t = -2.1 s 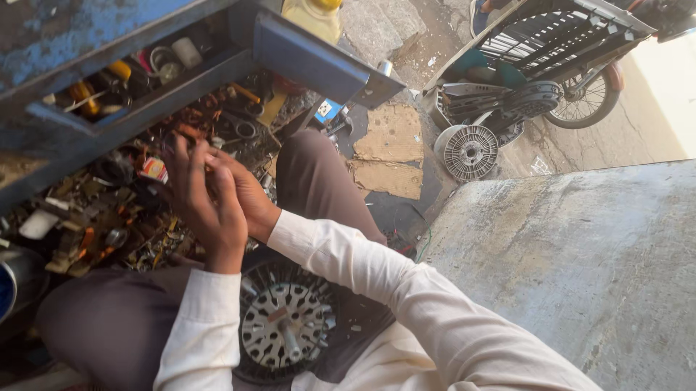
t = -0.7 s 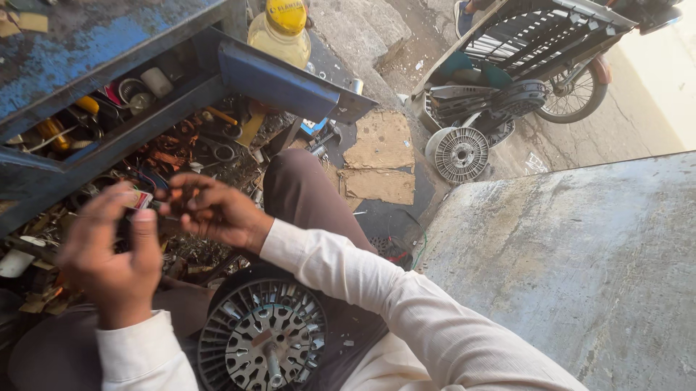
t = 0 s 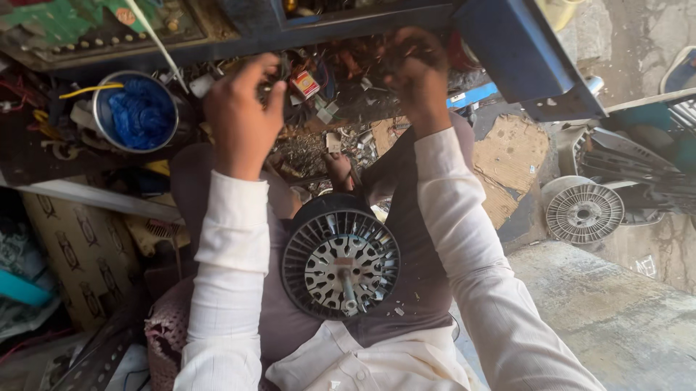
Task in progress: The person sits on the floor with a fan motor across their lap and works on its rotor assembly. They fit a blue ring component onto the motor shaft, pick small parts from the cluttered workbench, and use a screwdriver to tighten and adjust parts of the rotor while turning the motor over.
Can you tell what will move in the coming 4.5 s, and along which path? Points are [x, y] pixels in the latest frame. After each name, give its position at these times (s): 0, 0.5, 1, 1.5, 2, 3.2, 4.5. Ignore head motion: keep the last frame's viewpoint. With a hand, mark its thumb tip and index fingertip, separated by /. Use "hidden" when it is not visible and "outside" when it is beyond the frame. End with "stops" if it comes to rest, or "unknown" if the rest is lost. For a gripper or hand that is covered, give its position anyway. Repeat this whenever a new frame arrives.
bunch of copper wire scraps: [407, 54] [397, 59] [362, 102] [427, 60] [399, 54] [352, 48] [380, 61]
left hand: [282, 83]/[273, 58] [305, 52]/[309, 48] [359, 98]/[359, 82] [362, 99]/[367, 50] [363, 90]/[375, 35] [332, 59]/[342, 30] [342, 30]/[333, 30]
right hand: [399, 67]/[401, 33] [391, 66]/[399, 40] [396, 76]/[361, 75] [417, 75]/[414, 53] [378, 68]/[386, 36] [324, 59]/[341, 27] [371, 80]/[382, 45]

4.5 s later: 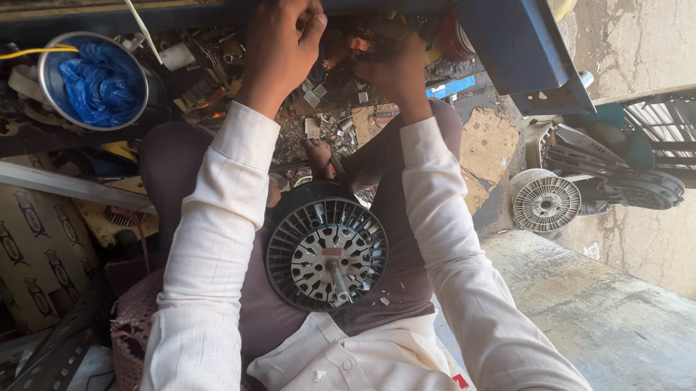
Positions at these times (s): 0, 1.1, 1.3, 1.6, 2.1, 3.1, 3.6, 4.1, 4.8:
bunch of copper wire scraps: [368, 43] [423, 35] [423, 37] [419, 41] [401, 41] [433, 31] outside [463, 5] [435, 9]
right hand: [357, 64]/[370, 26] [426, 39]/[421, 22] [426, 40]/[420, 22] [418, 41]/[413, 20] [415, 33]/[404, 24] outside outside outside outside

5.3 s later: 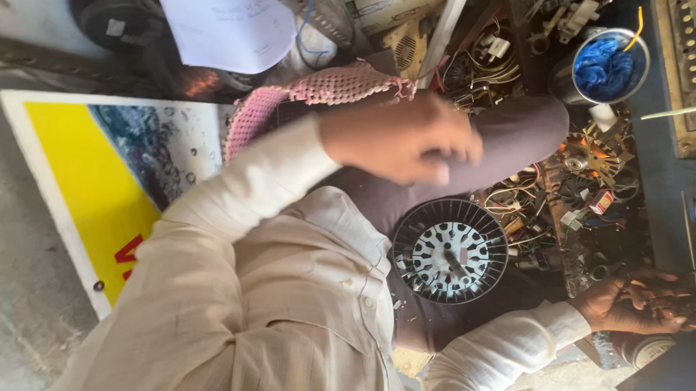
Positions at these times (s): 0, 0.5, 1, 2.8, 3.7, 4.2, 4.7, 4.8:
bunch of copper wire scraps: [656, 298] [647, 287] [645, 307] hidden hidden [600, 145] [604, 250] [610, 267]
left hand: [450, 175]/[481, 163] [409, 116]/[433, 82] [411, 95]/[426, 66] unknown
right hand: outside outside [677, 324]/[687, 309] unknown

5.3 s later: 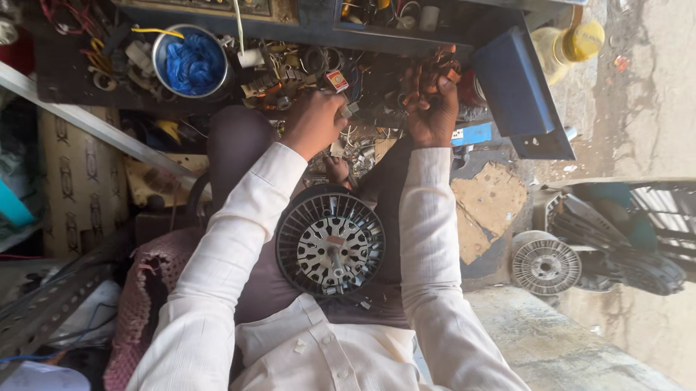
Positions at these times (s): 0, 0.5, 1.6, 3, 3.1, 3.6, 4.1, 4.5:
bunch of copper wire scraps: [432, 76] [443, 68] [451, 71] [453, 74] [452, 73] [449, 68] stops
blue plastic bag: [194, 63] [194, 63] [219, 65] [233, 61] [232, 60] [225, 54] [224, 67] [145, 14]
green and yellow twisted wire: [158, 32] [158, 32] [158, 32] [158, 32] [158, 32] [158, 32] [180, 35] [198, 37]
left hand: [347, 120]/[343, 109] [371, 116]/[369, 101] [226, 43]/[224, 31] [231, 59]/[231, 48] [232, 55]/[233, 46] [226, 39]/[232, 33] [218, 40]/[226, 36] outside
right hand: [446, 71]/[435, 58] [458, 63]/[446, 39] [469, 73]/[461, 42] [470, 75]/[468, 44] [469, 74]/[470, 43] [465, 73]/[462, 41] [457, 74]/[462, 41] [461, 69]/[453, 41]

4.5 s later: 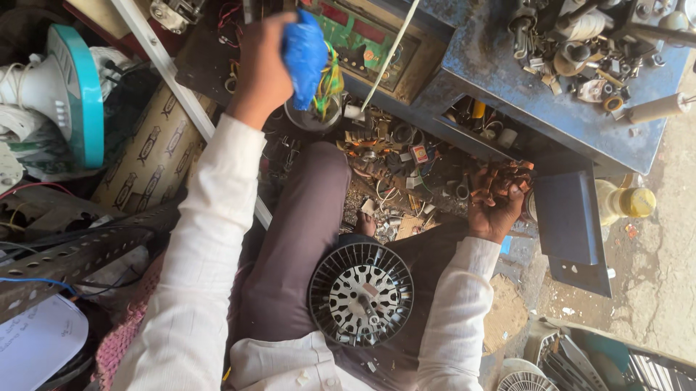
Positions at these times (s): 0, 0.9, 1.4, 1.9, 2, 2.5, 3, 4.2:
bunch of copper wire scraps: [500, 180] [362, 98] [324, 105] stops
blue plastic bag: [304, 56] [299, 115] [310, 114] [292, 122] [285, 124] [290, 118] [281, 118] [244, 127]
green and yellow twisted wire: [328, 85] hidden hidden hidden hidden hidden [298, 83] [245, 97]
left hand: [299, 44]/[293, 13] [292, 99]/[275, 93] [309, 100]/[295, 91] [292, 103]/[286, 100] [287, 104]/[282, 103] [287, 101]/[286, 96] [274, 106]/[275, 98] [238, 120]/[229, 110]
right hand: [514, 185]/[512, 160] [383, 108]/[380, 86] [335, 115]/[326, 95] [350, 91]/[338, 76] [346, 97]/[334, 81] [318, 110]/[308, 100] [448, 182]/[448, 170] [437, 161]/[441, 153]

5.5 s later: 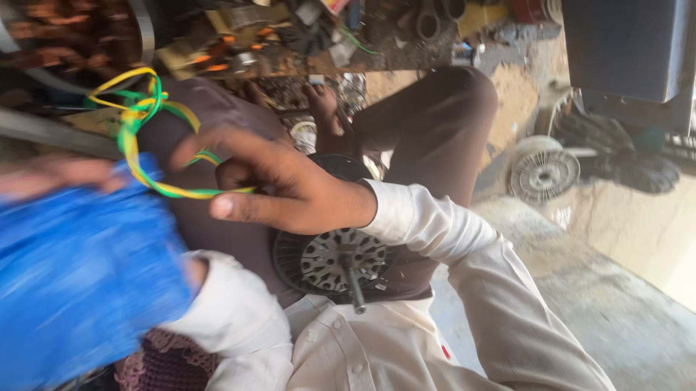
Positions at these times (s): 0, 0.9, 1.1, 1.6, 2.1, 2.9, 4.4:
blue plastic bag: [82, 277] [59, 79] [114, 62] [135, 50] outside [152, 68] [152, 68]
green and yellow twisted wire: [147, 125] [451, 32] [434, 22] [7, 72] outside [63, 25] hidden
round metal motor core with shaft: [345, 256] [345, 256] [345, 256] [345, 256] [345, 256] [345, 256] [363, 241]
left hand: [59, 241]/[27, 203] [73, 78]/[27, 60] [94, 54]/[34, 19] [3, 36]/[32, 1] outside [270, 193]/[267, 160] [325, 196]/[343, 199]
right hand: [229, 204]/[201, 160] [582, 61]/[556, 53] [566, 21]/[539, 44] outside outside [426, 160]/[427, 148] [400, 278]/[405, 210]

